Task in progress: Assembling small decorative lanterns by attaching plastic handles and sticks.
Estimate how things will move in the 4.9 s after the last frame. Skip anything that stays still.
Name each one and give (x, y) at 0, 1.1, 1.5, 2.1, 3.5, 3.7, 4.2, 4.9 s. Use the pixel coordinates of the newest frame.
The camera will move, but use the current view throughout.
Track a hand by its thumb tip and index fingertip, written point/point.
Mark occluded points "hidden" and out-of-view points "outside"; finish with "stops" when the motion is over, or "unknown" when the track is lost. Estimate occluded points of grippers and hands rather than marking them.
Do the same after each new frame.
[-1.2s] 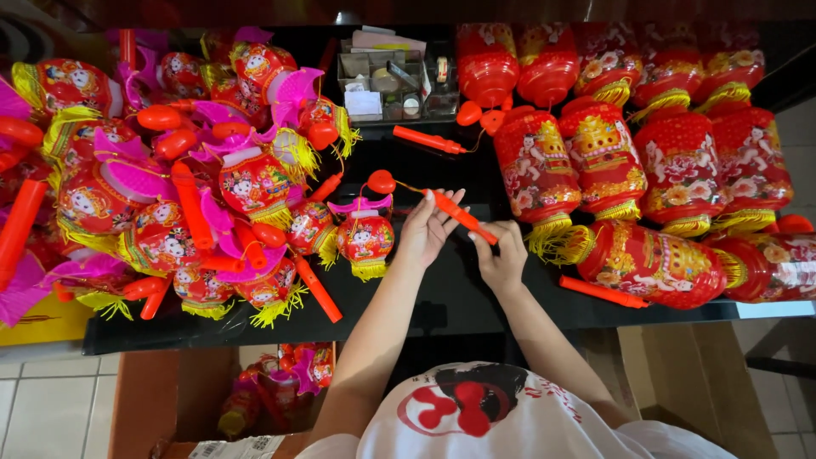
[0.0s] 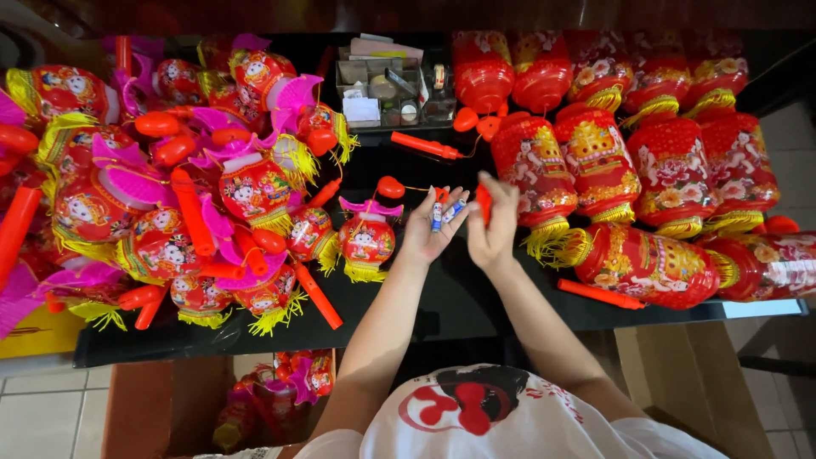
red plastic lantern handle stick: (483, 203) (461, 208) (470, 197) (484, 233) (459, 219) stops
blue and white battery: (436, 217) hidden hidden (441, 187) (354, 169) stops
blue and white battery: (454, 210) (455, 213) (461, 201) (480, 202) stops
left hand: (435, 187)/(450, 188) (437, 188)/(452, 186) (453, 197)/(454, 193) (450, 200)/(450, 193) (438, 194)/(440, 181) stops
right hand: (474, 203)/(485, 173) (447, 219)/(455, 186) (455, 205)/(468, 172) (489, 223)/(487, 208) (469, 235)/(473, 229) stops

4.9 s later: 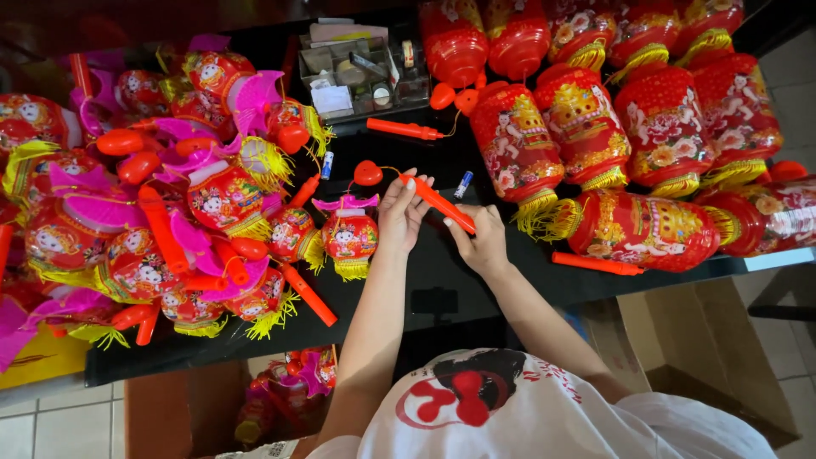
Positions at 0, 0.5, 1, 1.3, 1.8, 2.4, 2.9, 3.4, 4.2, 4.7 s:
small round red lantern with pink top: (349, 236) (349, 236) (349, 236) (349, 236) (349, 236) (349, 236) (349, 236) (349, 236) (349, 236) (415, 246)
red plastic lantern handle stick: (441, 204) (439, 204) (435, 199) (436, 207) (440, 202) (441, 202) (444, 204) (446, 203) (447, 199) (472, 225)
left hand: (412, 183)/(413, 172) (413, 185)/(413, 168) (417, 187)/(416, 167) (417, 187)/(414, 172) (422, 190)/(420, 170) (419, 188)/(419, 169) (418, 188)/(418, 169) (422, 189)/(421, 170) (429, 192)/(426, 169) (432, 289)/(376, 237)
right hand: (448, 220)/(459, 211) (446, 223)/(458, 209) (457, 215)/(458, 224) (444, 228)/(458, 213) (454, 214)/(451, 211) (451, 217)/(451, 208) (445, 220)/(456, 201) (444, 220)/(459, 201) (456, 212)/(455, 205) (485, 235)/(472, 227)

